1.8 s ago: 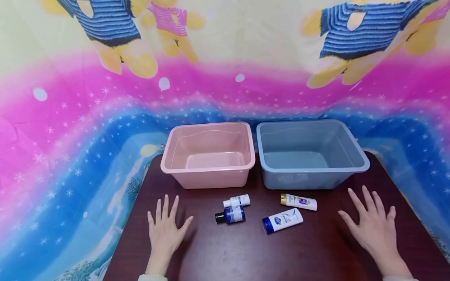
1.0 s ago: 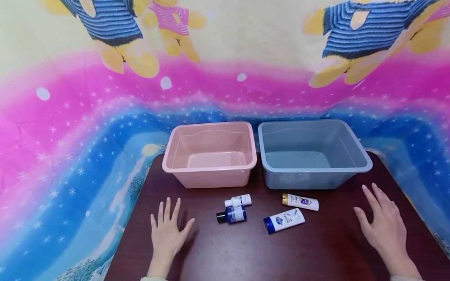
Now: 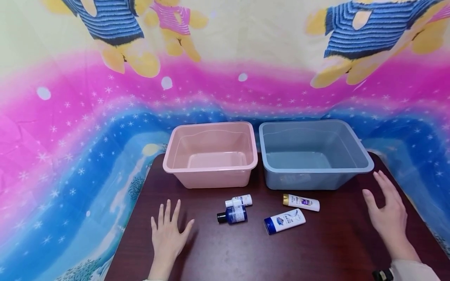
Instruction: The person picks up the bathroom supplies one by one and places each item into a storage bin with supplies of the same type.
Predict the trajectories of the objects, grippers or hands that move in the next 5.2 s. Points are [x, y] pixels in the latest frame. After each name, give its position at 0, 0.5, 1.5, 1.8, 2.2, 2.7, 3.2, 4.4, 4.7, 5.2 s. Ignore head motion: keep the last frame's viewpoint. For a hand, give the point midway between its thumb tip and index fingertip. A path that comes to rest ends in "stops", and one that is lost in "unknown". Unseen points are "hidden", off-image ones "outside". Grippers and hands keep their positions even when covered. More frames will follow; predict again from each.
right hand: [375, 182] [379, 170] [377, 160] [375, 160] [373, 161] stops

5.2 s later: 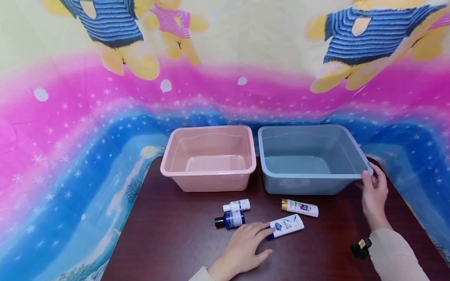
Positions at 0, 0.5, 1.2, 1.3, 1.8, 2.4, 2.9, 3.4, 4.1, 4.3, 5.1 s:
white bottle with blue cap: [284, 227] [284, 227] [284, 227] [284, 227] [285, 226] [285, 226] [286, 227] [286, 227] [293, 221] [296, 221] [296, 203]
left hand: [276, 241] [285, 236] [290, 229] [291, 228] [292, 226] [293, 228] [292, 228] [292, 228] [298, 221] [301, 220] [302, 204]

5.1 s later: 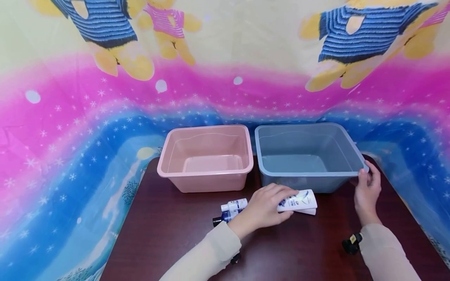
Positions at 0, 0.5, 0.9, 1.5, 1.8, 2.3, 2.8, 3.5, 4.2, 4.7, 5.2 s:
white bottle with blue cap: [293, 201] [292, 190] [295, 181] [304, 172] [310, 170] [312, 164] [309, 157] [299, 154] [296, 154] hidden hidden
left hand: [299, 202] [297, 192] [300, 182] [310, 173] [315, 172] [317, 165] [314, 159] [305, 155] [301, 155] stops

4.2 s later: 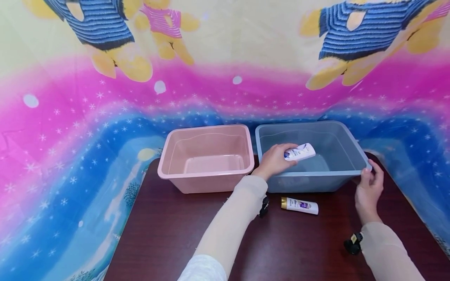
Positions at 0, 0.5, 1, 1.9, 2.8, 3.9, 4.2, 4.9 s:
left hand: [302, 154] [300, 151] [300, 151] [304, 157] [316, 178] [309, 198] [306, 200] [305, 204]

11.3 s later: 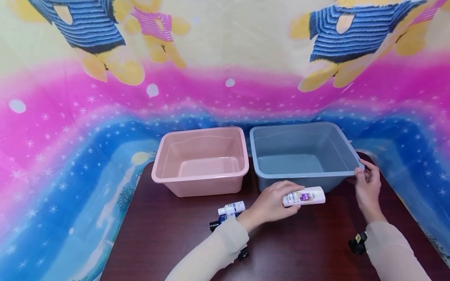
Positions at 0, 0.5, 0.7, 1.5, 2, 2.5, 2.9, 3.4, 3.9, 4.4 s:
white bottle with gold cap: [300, 197] [303, 189] [304, 187] [302, 175] [298, 168] [296, 165] [294, 161] [291, 158] [289, 154] [288, 151]
left hand: [305, 198] [308, 190] [310, 188] [307, 175] [303, 169] [300, 164] [298, 161] [296, 158] [294, 154] [292, 151]

